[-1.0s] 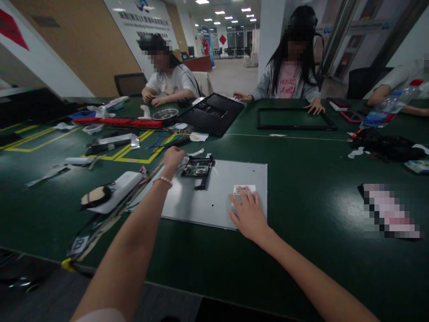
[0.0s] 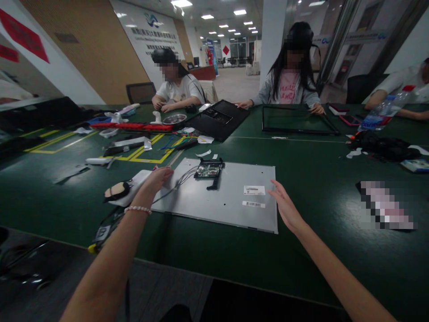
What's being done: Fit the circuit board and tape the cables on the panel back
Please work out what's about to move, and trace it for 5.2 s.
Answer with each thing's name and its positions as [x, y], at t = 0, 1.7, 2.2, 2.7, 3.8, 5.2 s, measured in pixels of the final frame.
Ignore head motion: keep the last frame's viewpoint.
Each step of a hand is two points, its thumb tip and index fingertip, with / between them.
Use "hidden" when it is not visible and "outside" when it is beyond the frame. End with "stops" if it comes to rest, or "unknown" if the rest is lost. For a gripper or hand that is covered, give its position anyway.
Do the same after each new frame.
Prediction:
grey metal display panel: [221, 192] [269, 209] [278, 203] stops
green circuit board in black bracket with cables: [208, 170] [208, 170] [249, 183] [263, 193] [273, 197] [272, 198]
left hand: [176, 163]/[175, 168] [222, 193]/[214, 176] [246, 194]/[246, 166] [253, 206]/[253, 172] [240, 180]/[240, 165] [216, 156]/[214, 158]

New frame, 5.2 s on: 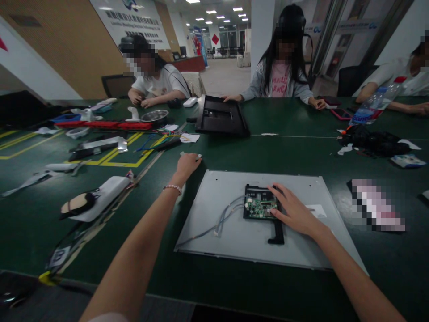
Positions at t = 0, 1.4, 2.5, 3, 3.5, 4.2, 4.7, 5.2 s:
long white tape strip: [186, 154] [215, 197] [214, 188] [214, 188] [214, 188] [211, 189] [213, 193] [230, 212]
short white tape piece: [200, 157] [222, 189] [275, 187] [270, 187] stops
left hand: [200, 159]/[198, 160] [223, 196]/[228, 197] [255, 218]/[253, 192] [254, 221]/[255, 194] [254, 221]/[254, 193] [214, 192]/[214, 186] [215, 194]/[219, 195] [227, 219]/[233, 218]
right hand: [272, 210]/[268, 188] [274, 210]/[269, 188] [278, 189]/[272, 188] [273, 191]/[267, 190] [275, 191]/[268, 188] [282, 205]/[275, 200] [281, 205]/[273, 198] [240, 222]/[228, 212]

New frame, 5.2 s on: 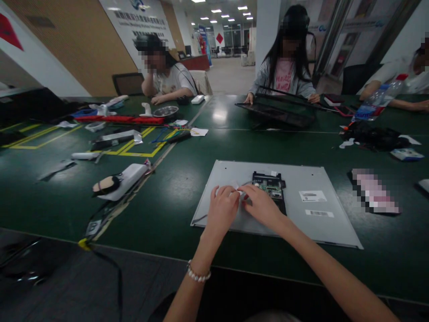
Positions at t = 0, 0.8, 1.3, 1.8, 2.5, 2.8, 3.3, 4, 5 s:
grey metal display panel: [271, 199] [271, 199] [271, 199] [271, 199] [271, 199] [268, 199] [252, 195] [221, 185] [207, 182]
green circuit board in black bracket with cables: [268, 188] [268, 188] [268, 188] [268, 188] [268, 188] [268, 188] [268, 188] [268, 188] [202, 172]
long white tape strip: [239, 190] [236, 189] [233, 197] [231, 193] [167, 164] stops
left hand: [236, 197]/[241, 197] [223, 210]/[229, 200] [227, 208]/[234, 197] [230, 204]/[237, 195] [234, 202]/[237, 195] [229, 198]/[231, 189] [224, 199]/[223, 190] [226, 200]/[228, 192] [219, 189]/[219, 177]
right hand: [247, 200]/[236, 191] [249, 198]/[243, 197] [242, 206]/[236, 206] [243, 209]/[236, 209] [314, 210]/[311, 196] [333, 213]/[333, 199] [301, 224]/[298, 204] [255, 217]/[251, 196] [232, 211]/[231, 193]

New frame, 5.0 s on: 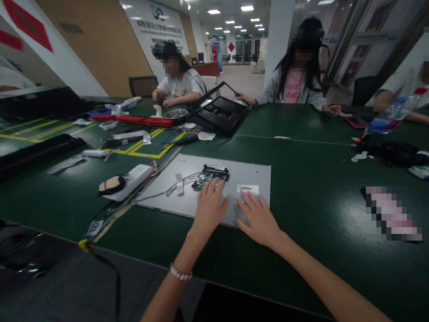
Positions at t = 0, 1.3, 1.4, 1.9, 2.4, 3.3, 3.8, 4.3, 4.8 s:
grey metal display panel: [212, 188] [211, 189] [211, 189] [211, 189] [211, 189] [211, 189] [218, 192] [219, 195] [227, 201]
green circuit board in black bracket with cables: [209, 178] [205, 165] [205, 165] [206, 170] stops
long white tape strip: [180, 183] [180, 183] [180, 183] [180, 183] [173, 167] [205, 151] [201, 153] stops
left hand: [225, 197]/[225, 184] [213, 172]/[213, 167] [213, 172]/[213, 167] [200, 173]/[198, 166] [178, 173]/[175, 177] [202, 153]/[203, 153] [174, 172]/[173, 168] [171, 166]/[169, 170] [175, 168]/[176, 171]

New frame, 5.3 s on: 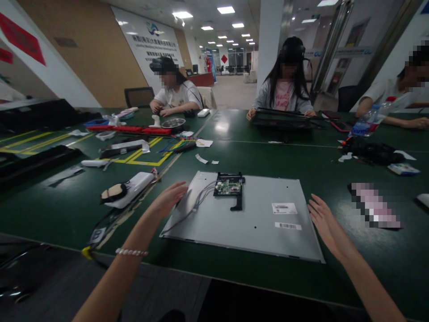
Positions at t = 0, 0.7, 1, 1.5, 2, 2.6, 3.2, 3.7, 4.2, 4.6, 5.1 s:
grey metal display panel: [245, 212] [263, 217] [269, 218] [275, 218] stops
long white tape strip: [201, 159] [201, 159] [201, 159] [201, 159] [201, 159] [207, 158] [208, 159] [208, 159] [215, 169] [222, 178] [226, 181]
short white tape piece: [215, 162] [215, 162] [215, 162] [215, 162] [215, 162] [217, 162] [217, 162] [216, 162] [227, 171] [232, 182] [234, 183]
left hand: [186, 187]/[188, 183] [204, 197]/[205, 188] [210, 202]/[209, 188] [221, 202]/[220, 187] [216, 163]/[214, 157] [215, 164]/[215, 166] [214, 165]/[216, 163] [214, 165]/[216, 167] [222, 174]/[223, 177] [231, 187]/[230, 185] [231, 203]/[227, 187]
right hand: [315, 205]/[313, 194] [337, 213]/[339, 201] [338, 216]/[343, 204] [338, 221]/[342, 208] [326, 227]/[324, 212] [326, 228]/[323, 212] [326, 227]/[323, 212] [325, 226]/[322, 211] [326, 225]/[323, 210] [327, 224]/[323, 211] [330, 225]/[326, 211]

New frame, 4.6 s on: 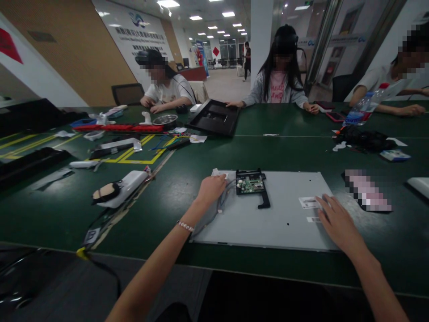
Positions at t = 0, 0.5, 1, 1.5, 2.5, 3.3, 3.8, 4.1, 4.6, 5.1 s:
green circuit board in black bracket with cables: [250, 184] [250, 184] [250, 184] [258, 190] [265, 195] [268, 198] stops
long white tape strip: [216, 173] [220, 176] [220, 176] [220, 176] [220, 176] [220, 176] [220, 176] [230, 183] [226, 184] [224, 185]
short white tape piece: [226, 176] [228, 177] [228, 177] [228, 177] [229, 177] [241, 185] [240, 186] [240, 186] [240, 186] [243, 182]
left hand: [225, 181]/[225, 180] [226, 197]/[222, 181] [236, 202]/[232, 185] [249, 207]/[250, 188] [225, 181]/[228, 182] [240, 189]/[239, 193] [234, 192]/[234, 190] [229, 194]/[232, 190] [229, 196]/[229, 195] [226, 194]/[226, 193]
right hand: [320, 212]/[317, 199] [323, 212]/[320, 199] [292, 205]/[285, 190] [269, 201]/[262, 190] [274, 210]/[264, 195] [285, 201]/[276, 189] [296, 194]/[290, 184] [296, 193]/[289, 185] [248, 192]/[244, 189] [248, 184]/[246, 186]

